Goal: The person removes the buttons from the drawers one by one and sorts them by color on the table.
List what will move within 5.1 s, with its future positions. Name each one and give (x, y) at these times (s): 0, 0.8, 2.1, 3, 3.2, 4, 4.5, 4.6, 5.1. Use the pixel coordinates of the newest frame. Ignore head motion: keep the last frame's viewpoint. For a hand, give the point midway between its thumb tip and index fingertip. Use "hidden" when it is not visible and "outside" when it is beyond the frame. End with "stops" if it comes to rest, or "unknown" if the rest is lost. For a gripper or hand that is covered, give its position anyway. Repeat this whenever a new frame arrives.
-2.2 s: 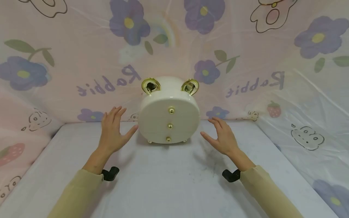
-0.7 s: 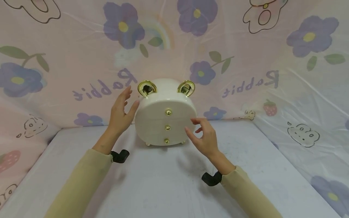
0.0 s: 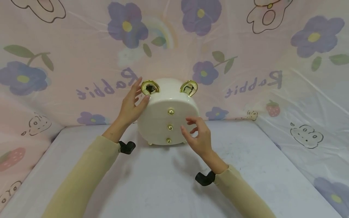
cream arched drawer with gold knob: (170, 111) (170, 111) (169, 111) (170, 113) (171, 113) (171, 121) (172, 124) stops
pink button with white base: hidden hidden hidden (182, 101) (183, 102) (184, 109) (184, 113) stops
green button with white base: hidden hidden hidden (158, 102) (158, 103) (157, 111) (156, 114) stops
right hand: (185, 123) (178, 120) (171, 113) (172, 117) (173, 119) (175, 128) (175, 135) stops

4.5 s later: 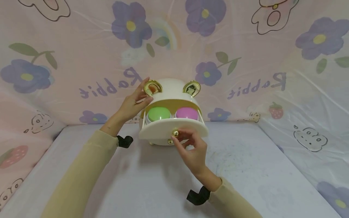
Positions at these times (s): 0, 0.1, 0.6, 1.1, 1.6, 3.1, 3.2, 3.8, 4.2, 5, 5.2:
right hand: (177, 136) (176, 137) (177, 138) (185, 136) (200, 125) (194, 112) stops

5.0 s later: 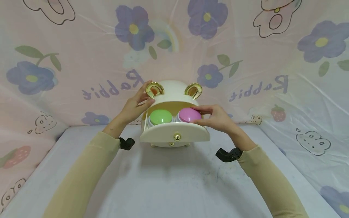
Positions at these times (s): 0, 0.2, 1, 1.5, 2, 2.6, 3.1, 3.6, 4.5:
pink button with white base: (189, 116) (189, 115) (194, 111) (202, 110) (210, 111) (217, 113) (220, 116) (219, 120) (217, 128)
right hand: (194, 116) (194, 115) (200, 108) (207, 107) (215, 108) (222, 110) (225, 113) (224, 118) (222, 125)

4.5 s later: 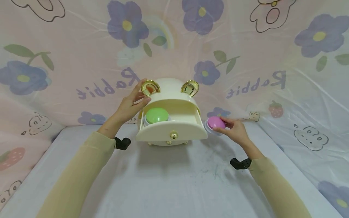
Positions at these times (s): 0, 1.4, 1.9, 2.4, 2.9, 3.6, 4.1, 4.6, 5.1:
pink button with white base: (215, 125) (211, 133) stops
right hand: (219, 123) (213, 131) (214, 132) (214, 131) (213, 126) (213, 114) (210, 111) (204, 107) (195, 107)

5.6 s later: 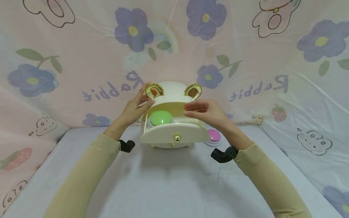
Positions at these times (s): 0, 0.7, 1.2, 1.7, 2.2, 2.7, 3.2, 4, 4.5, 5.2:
green button with white base: (161, 119) (161, 119) (161, 119) (160, 119) (161, 119) (161, 120) (161, 120) (162, 115) (167, 111) (183, 110)
right hand: (187, 111) (174, 113) (168, 115) (166, 117) (168, 118) (166, 117) (167, 118) (165, 112) (171, 109) (187, 106)

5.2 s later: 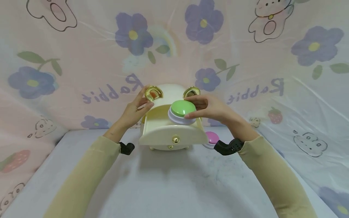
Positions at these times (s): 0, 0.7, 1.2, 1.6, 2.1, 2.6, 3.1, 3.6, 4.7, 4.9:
green button with white base: (182, 112) (201, 113) (212, 115) (216, 120) (218, 127) (218, 136) (217, 141) (218, 145) (218, 154) (217, 155)
right hand: (186, 108) (205, 110) (217, 113) (221, 117) (223, 125) (222, 135) (222, 141) (223, 144) (221, 153) (221, 153)

